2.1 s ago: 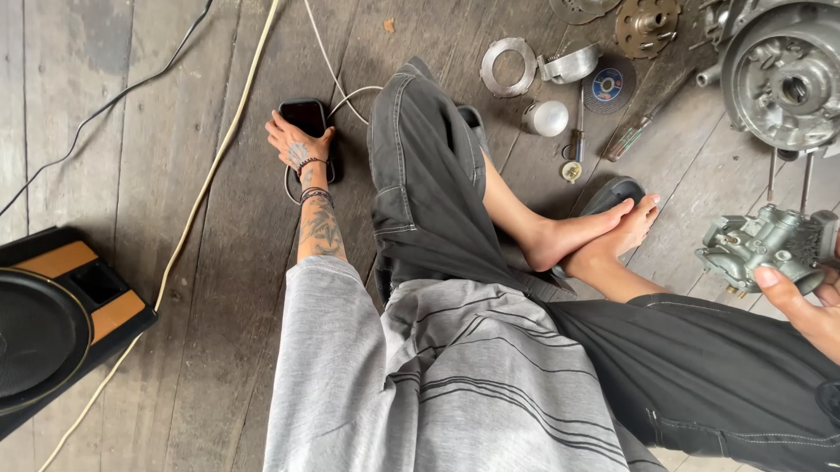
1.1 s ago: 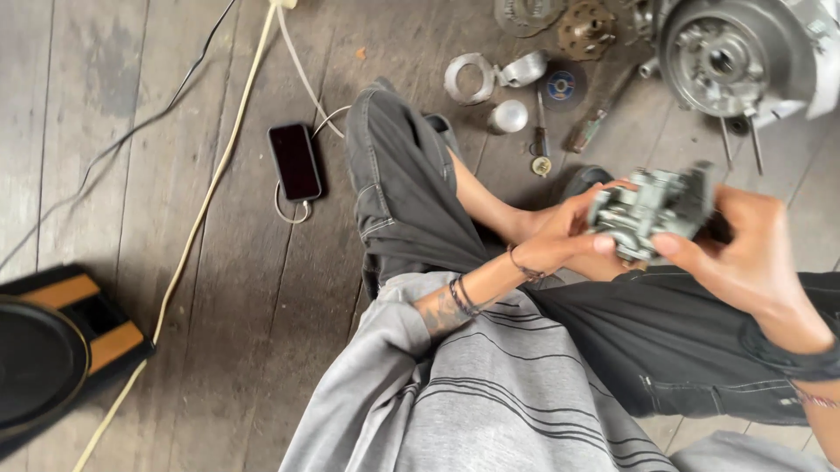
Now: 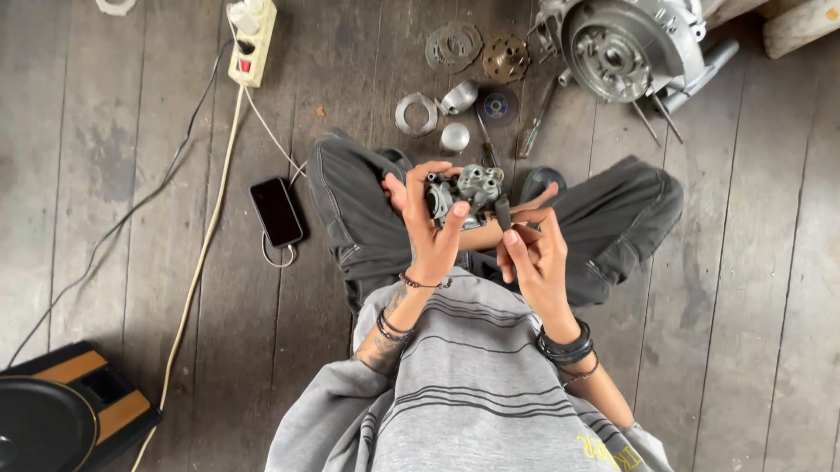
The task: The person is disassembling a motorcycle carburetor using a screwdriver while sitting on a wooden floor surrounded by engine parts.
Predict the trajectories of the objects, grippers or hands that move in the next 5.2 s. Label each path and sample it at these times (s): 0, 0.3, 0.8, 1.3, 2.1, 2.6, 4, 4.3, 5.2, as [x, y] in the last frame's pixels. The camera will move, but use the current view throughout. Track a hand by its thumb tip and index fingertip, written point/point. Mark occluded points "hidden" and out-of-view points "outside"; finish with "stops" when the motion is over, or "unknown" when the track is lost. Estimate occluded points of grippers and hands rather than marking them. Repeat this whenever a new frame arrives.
gray metal carburetor: [465, 194] [450, 191] [439, 185] [444, 179] [451, 183] [444, 180] [497, 229] [509, 244] [519, 244]
black wire brush: [505, 220] [635, 195] [574, 198] [514, 218] [519, 218] [561, 192] [577, 223] [539, 248] [600, 285]
left hand: [467, 202]/[451, 166] [450, 197]/[438, 163] [445, 190]/[416, 150] [447, 180]/[433, 159] [437, 171]/[441, 155] [435, 171]/[445, 148] [472, 211]/[489, 199] [482, 214]/[504, 207] [486, 204]/[525, 206]
right hand: [510, 231]/[512, 219] [641, 205]/[644, 187] [581, 214]/[588, 186] [510, 227]/[511, 227] [514, 222]/[515, 223] [558, 190]/[550, 204] [568, 225]/[568, 251] [545, 233]/[549, 241] [622, 247]/[604, 262]

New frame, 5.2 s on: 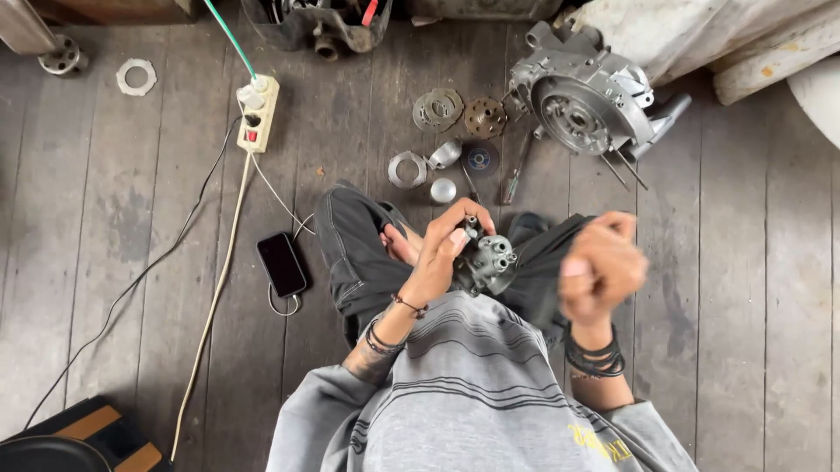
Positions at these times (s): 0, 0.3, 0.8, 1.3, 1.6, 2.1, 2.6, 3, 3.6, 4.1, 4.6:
gray metal carburetor: [486, 260] [481, 265] [469, 271] [484, 274] [482, 271] [474, 279] [478, 262] [477, 263] [493, 278] [486, 279] [492, 284]
black wire brush: [558, 291] [544, 277] [581, 232] [540, 255] [534, 274] [563, 238] [546, 254] [550, 242] [561, 228] [563, 246] [564, 246]
left hand: [454, 225]/[490, 230] [452, 232]/[486, 234] [443, 237]/[477, 242] [459, 239]/[488, 245] [456, 239]/[488, 245] [450, 244]/[484, 249] [444, 232]/[476, 232] [471, 252]/[484, 238] [475, 260]/[493, 253] [487, 270]/[501, 257] [495, 283]/[501, 265]
right hand: [567, 253]/[562, 274] [532, 255]/[550, 280] [579, 203]/[581, 225] [525, 229]/[539, 259] [517, 241]/[535, 276] [560, 209]/[561, 235] [534, 214]/[546, 254] [542, 204]/[564, 244] [547, 190]/[568, 225] [535, 219]/[567, 246] [542, 225]/[565, 255]

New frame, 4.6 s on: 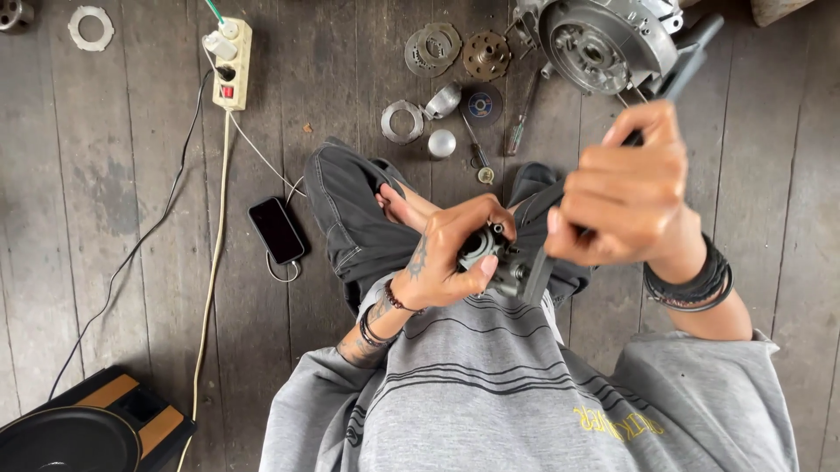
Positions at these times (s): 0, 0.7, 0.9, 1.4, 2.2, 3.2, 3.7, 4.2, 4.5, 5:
gray metal carburetor: [496, 260] [477, 245] [470, 240] [474, 242] [473, 226] [473, 244] [447, 246] [444, 222] [472, 222] [478, 239]
black wire brush: [577, 216] [613, 181] [569, 210] [563, 217] [593, 188] [528, 253] [583, 231] [561, 217] [546, 247] [593, 208]
left hand: [500, 260]/[505, 236] [466, 254]/[469, 219] [480, 254]/[473, 212] [466, 253]/[471, 216] [444, 195]/[509, 203] [496, 255]/[475, 229] [425, 262]/[426, 230] [428, 218]/[422, 209] [481, 210]/[467, 210] [486, 213]/[471, 221]
right hand: [553, 193]/[578, 225] [600, 132]/[628, 179] [546, 165]/[579, 201] [542, 174]/[572, 211] [608, 199]/[583, 204] [529, 255]/[529, 247] [572, 229]/[570, 229] [555, 219]/[549, 217] [515, 250]/[515, 235] [527, 238]/[540, 245]

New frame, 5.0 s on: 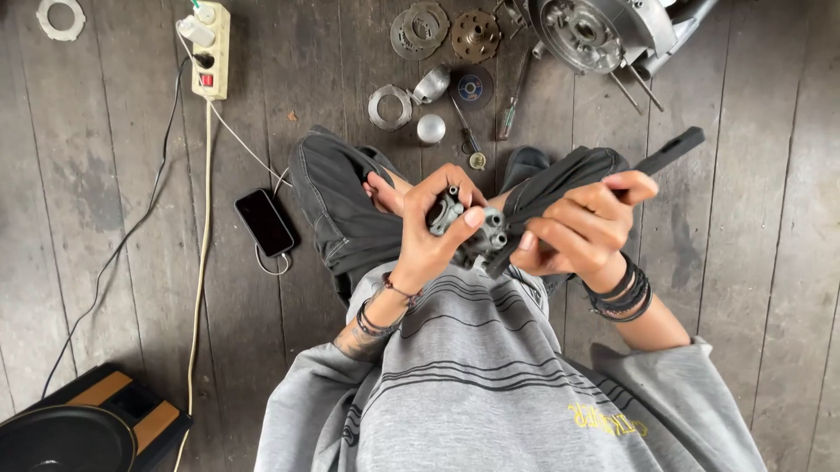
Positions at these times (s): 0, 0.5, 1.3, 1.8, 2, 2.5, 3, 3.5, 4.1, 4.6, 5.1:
gray metal carburetor: [472, 232] [397, 188] [394, 194] [392, 209] [388, 202] [431, 185] [477, 179] [507, 195] [488, 205] [486, 202] [492, 208]
black wire brush: [591, 203] [580, 126] [449, 145] stops
screwdriver with dark blue handle: [466, 128] [466, 128] [466, 128] [467, 139] [486, 138] [605, 170] [568, 234] [608, 252] [592, 270] [583, 265] [612, 261]
left hand: [480, 207]/[466, 213] [354, 166]/[398, 166] [362, 187]/[404, 178] [354, 196]/[405, 182] [358, 187]/[411, 174] [400, 177]/[465, 167] [438, 184]/[497, 169] [471, 229]/[538, 180] [508, 277]/[489, 165] [502, 281]/[492, 164] [503, 253]/[498, 163]
right hand: [522, 232]/[537, 235] [590, 135]/[556, 127] [466, 165]/[471, 149] [466, 155]/[478, 147] [488, 171]/[497, 164] [617, 206]/[612, 193] [631, 266]/[626, 257] [643, 293]/[656, 263] [626, 333]/[637, 305] [611, 341]/[620, 316] [609, 311]/[615, 316]

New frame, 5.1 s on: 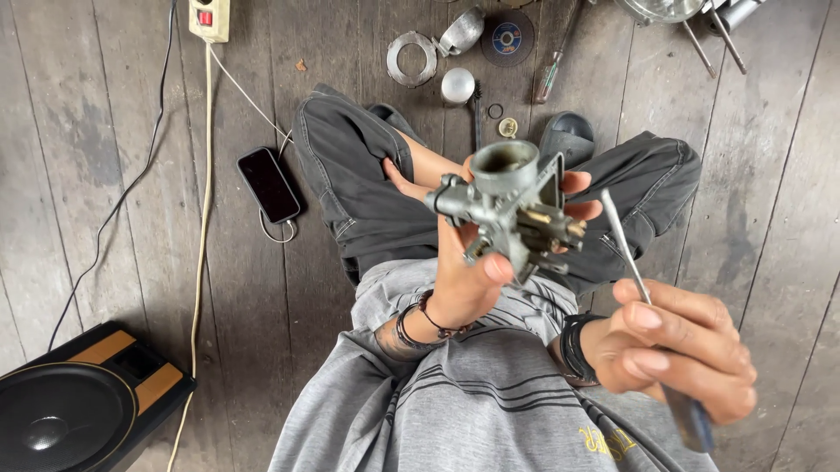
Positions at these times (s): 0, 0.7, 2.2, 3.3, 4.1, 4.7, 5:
gray metal carburetor: [508, 212] [504, 218] [536, 285] [500, 140] [508, 243] stops
screwdriver with dark blue handle: [655, 321] [648, 334] [749, 361] [664, 255] [625, 343] [613, 332] [616, 344]
left hand: [514, 273]/[522, 152] [530, 294]/[520, 173] [548, 387]/[539, 249] [511, 202]/[503, 93] [532, 329]/[515, 206] [535, 312]/[511, 198] [539, 312]/[515, 199]
right hand: [632, 342]/[638, 348] [658, 358]/[659, 345] [798, 430]/[787, 381] [744, 283]/[660, 233] [606, 354]/[633, 340] [593, 356]/[598, 320] [597, 363]/[594, 327]

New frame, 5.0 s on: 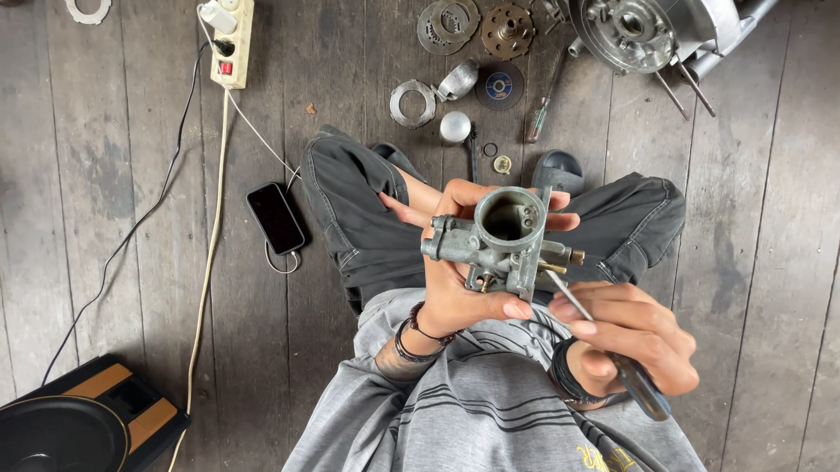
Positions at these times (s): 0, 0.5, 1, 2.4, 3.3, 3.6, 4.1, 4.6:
gray metal carburetor: [497, 244] [497, 246] [500, 271] [506, 287] [497, 300] [498, 302] [477, 282] [470, 277]
screwdriver with dark blue handle: [604, 341] [611, 356] [601, 375] [613, 380] [617, 387] [607, 387] [609, 365] [642, 370]
left hand: [530, 312]/[504, 208] [531, 323]/[500, 206] [539, 331]/[497, 226] [545, 350]/[499, 235] [492, 333]/[486, 254] [466, 293]/[487, 258] [510, 325]/[472, 233] [504, 336]/[465, 223]
right hand: [588, 361]/[585, 329] [622, 413]/[597, 349] [611, 433]/[575, 355] outside/[600, 381] [634, 439]/[589, 373] [576, 383]/[576, 373] [572, 373]/[595, 363] [615, 366]/[609, 358]

